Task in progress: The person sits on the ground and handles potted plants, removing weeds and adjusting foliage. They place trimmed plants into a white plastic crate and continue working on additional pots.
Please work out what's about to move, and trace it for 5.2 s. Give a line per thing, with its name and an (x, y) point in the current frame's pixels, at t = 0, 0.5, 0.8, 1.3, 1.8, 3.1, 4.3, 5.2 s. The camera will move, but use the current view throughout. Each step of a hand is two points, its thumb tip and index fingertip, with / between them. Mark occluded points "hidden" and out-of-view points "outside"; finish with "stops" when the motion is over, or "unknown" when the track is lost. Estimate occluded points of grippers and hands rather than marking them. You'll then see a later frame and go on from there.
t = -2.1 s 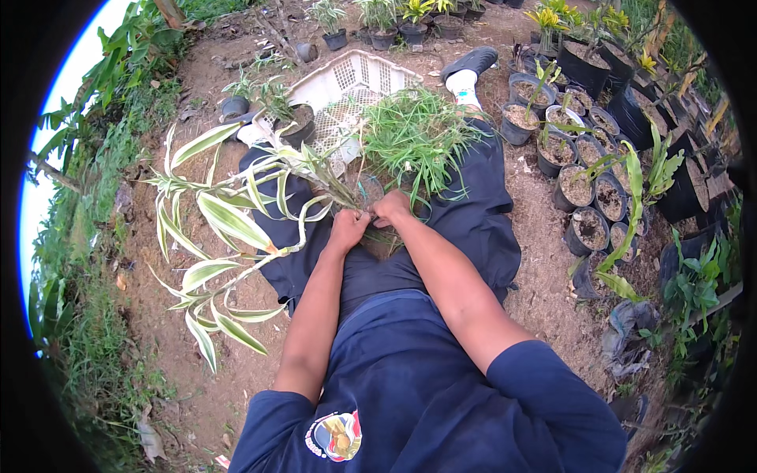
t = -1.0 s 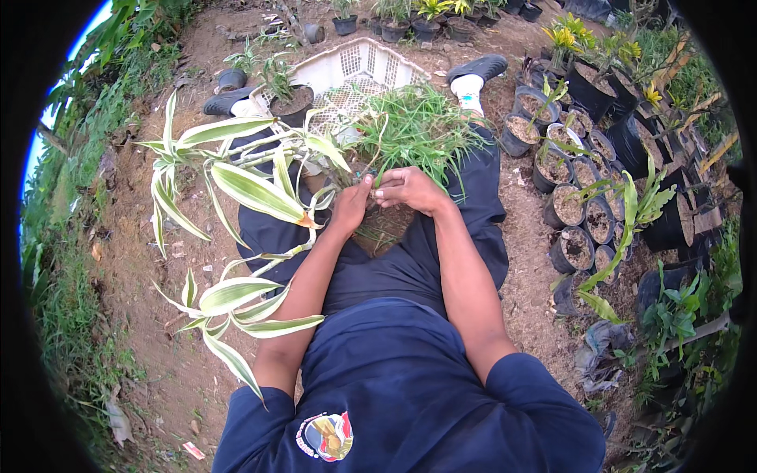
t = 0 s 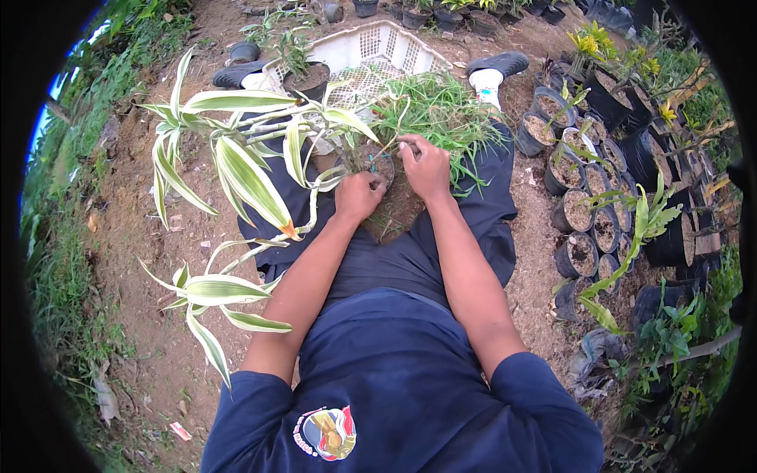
left hand: (382, 187)/(380, 182) (383, 177)/(381, 177) (373, 184)/(362, 197) (363, 158)/(347, 157) (363, 163)/(346, 163) (362, 169)/(345, 161) (362, 168)/(350, 167) (374, 122)/(365, 117)
right hand: (403, 145)/(401, 139) (390, 168)/(385, 163) (437, 116)/(446, 102) (377, 179)/(377, 174) (370, 181)/(377, 179) (372, 180)/(367, 172) (407, 142)/(408, 132) (359, 176)/(371, 148)

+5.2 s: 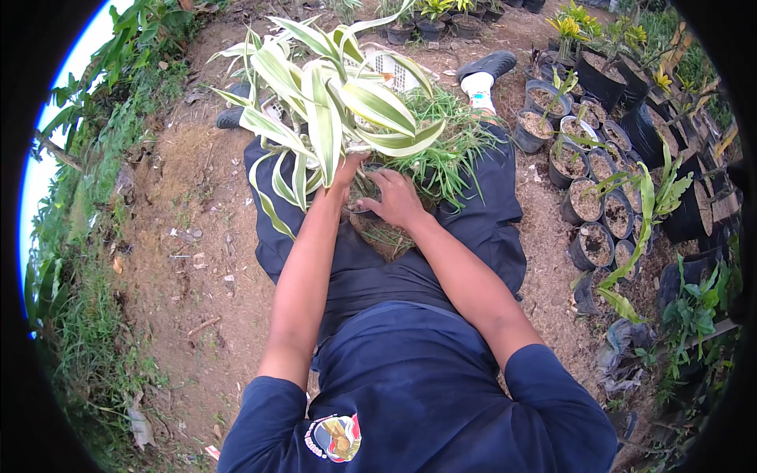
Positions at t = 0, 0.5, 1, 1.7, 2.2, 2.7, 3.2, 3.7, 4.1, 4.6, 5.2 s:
tall variegated dracaena in black pot: (361, 184) (369, 194) (374, 197) (374, 200) (377, 200) (377, 200) (375, 206) (373, 206) (375, 199) (376, 209) (374, 210)
left hand: (368, 146)/(360, 142) (369, 171)/(359, 152) (372, 152)/(361, 156) (371, 157)/(360, 164) (375, 157)/(363, 165) (370, 159)/(359, 165) (373, 163)/(361, 164) (366, 167)/(356, 168) (362, 170)/(350, 172) (371, 166)/(361, 167) (369, 169)/(360, 172)
right hand: (362, 199)/(371, 172) (372, 180)/(374, 177) (381, 190)/(386, 175) (390, 200)/(390, 195) (410, 163)/(410, 152) (436, 120)/(443, 112) (387, 195)/(391, 192) (388, 193)/(394, 190) (421, 145)/(423, 142) (389, 200)/(396, 191) (385, 206)/(394, 198)

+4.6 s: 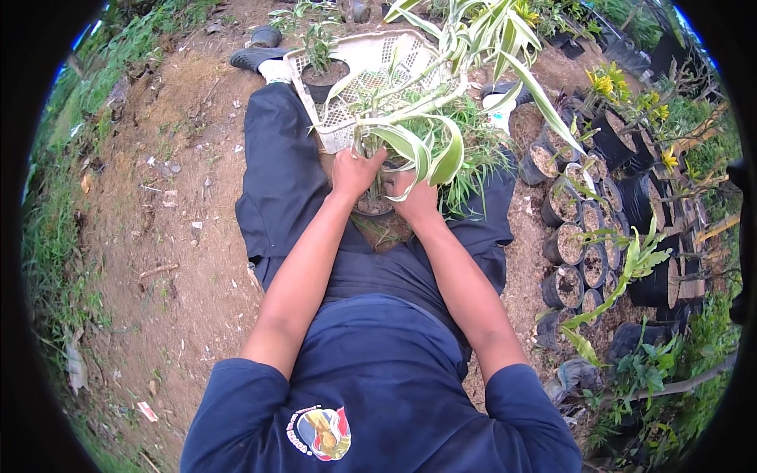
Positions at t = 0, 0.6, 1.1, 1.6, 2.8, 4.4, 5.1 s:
left hand: (385, 150)/(372, 148) (381, 152)/(369, 152) (375, 148)/(362, 151) (373, 147)/(363, 152) (383, 155)/(366, 157) (385, 171)/(373, 168) (373, 165)/(371, 162)
right hand: (389, 189)/(397, 182) (384, 194)/(394, 188) (447, 131)/(460, 124) (362, 206)/(368, 200) (374, 200)/(378, 200) (403, 172)/(405, 168) (397, 191)/(409, 172)

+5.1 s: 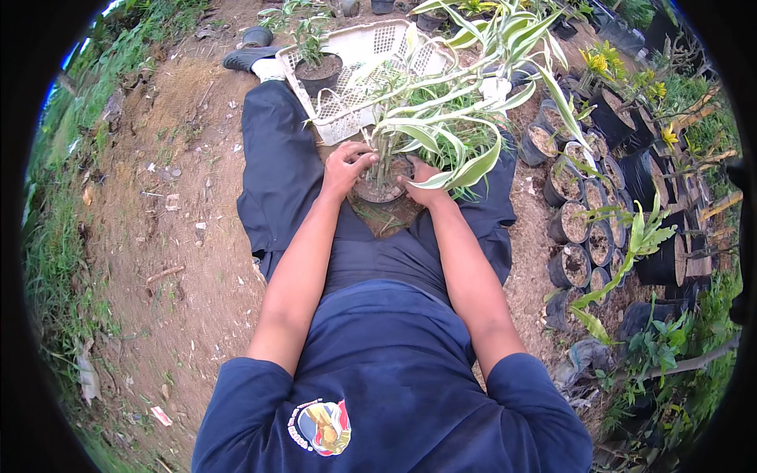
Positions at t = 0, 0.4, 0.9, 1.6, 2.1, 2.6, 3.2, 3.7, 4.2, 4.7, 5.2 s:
tall variegated dracaena in black pot: (382, 177) (381, 174) (381, 174) (379, 174) (378, 174) (378, 175) (378, 174) (379, 173) (378, 173) (371, 166) (366, 167)
left hand: (371, 152)/(369, 151) (355, 163)/(352, 156) (350, 168)/(346, 159) (351, 161)/(350, 156) (350, 158)/(354, 152) (353, 168)/(347, 168) (349, 156)/(345, 157) (350, 170)/(350, 166) (355, 171)/(354, 167) (411, 169)/(413, 170) (431, 141)/(434, 137)
right hand: (398, 178)/(409, 159) (401, 178)/(411, 175) (398, 182)/(412, 174) (395, 182)/(409, 174) (396, 182)/(407, 177) (396, 180)/(401, 192) (398, 177)/(402, 189) (397, 178)/(402, 190) (398, 176)/(402, 188) (402, 179)/(402, 184) (391, 189)/(392, 183)

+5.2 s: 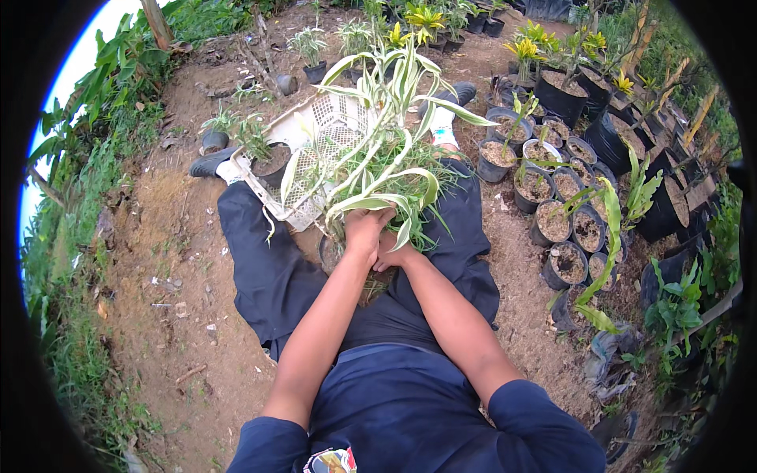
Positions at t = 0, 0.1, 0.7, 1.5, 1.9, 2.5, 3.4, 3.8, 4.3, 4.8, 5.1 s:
tall variegated dracaena in black pot: (338, 242) (335, 244) (334, 205) (290, 182) (301, 181) (303, 104) stops
black pot heaped with grassy weeds: (400, 183) (400, 183) (400, 183) (400, 183) (400, 183) (390, 180) (426, 126) (445, 58) (439, 102) (433, 104) (433, 99)
white plastic crate: (313, 150) (313, 150) (313, 150) (320, 152) (322, 145) (318, 149) (318, 149) (320, 144) (322, 118) (320, 96) (318, 99)
left hand: (381, 204)/(383, 198) (374, 218)/(378, 213) (261, 216)/(272, 215) (278, 212)/(261, 203) (275, 208)/(257, 198) (361, 205)/(362, 210) (386, 154)/(385, 145) (317, 198)/(312, 179) (310, 149)/(312, 148) (315, 133)/(310, 115) (308, 155)/(310, 138)
right hand: (366, 256)/(367, 249) (367, 254)/(367, 249) (359, 202)/(355, 217) (304, 164)/(313, 171) (314, 178)/(319, 179) (420, 165)/(437, 152) (472, 152)/(479, 144) (488, 75)/(476, 73) (460, 111)/(458, 110) (441, 115)/(460, 123) (416, 124)/(425, 123)

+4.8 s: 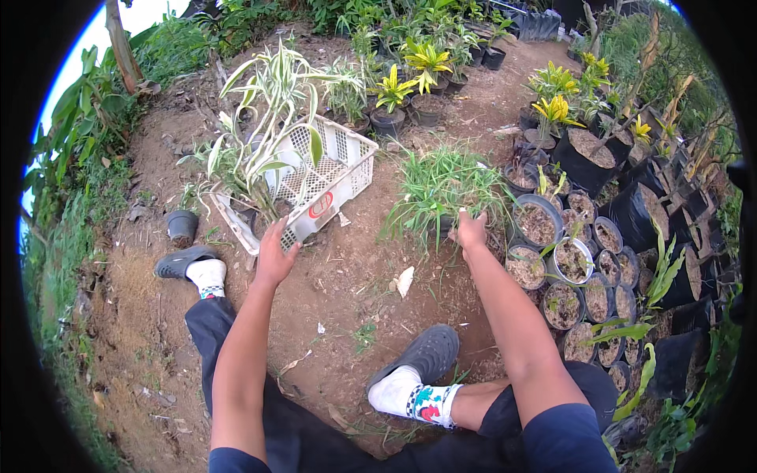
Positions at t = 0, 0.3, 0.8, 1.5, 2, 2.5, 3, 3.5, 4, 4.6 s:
white plastic crate: (300, 183) (297, 191) (297, 191) (306, 178) (304, 175) (324, 199) (320, 196) (319, 189) (311, 177) (311, 177)
small striped plant in dark grey pot: (181, 225) (181, 225) (181, 225) (181, 225) (181, 225) (183, 222) (190, 240) (217, 218) (232, 227) (261, 289)
left hand: (298, 247)/(289, 221) (294, 306)/(293, 277) (259, 298)/(253, 271) (298, 233)/(304, 213) (308, 244)/(324, 221) (198, 209)/(192, 198) (191, 236)/(183, 230) (203, 209)/(197, 198) (214, 243)/(204, 236) (251, 339)/(237, 335)
right hand: (458, 211)/(479, 215) (432, 245)/(442, 235) (453, 230)/(456, 204) (362, 166)/(377, 166) (383, 183)/(394, 189) (402, 185)/(411, 194) (400, 180)/(410, 183) (391, 165)/(399, 172) (384, 175)/(393, 179) (313, 263)/(313, 251)

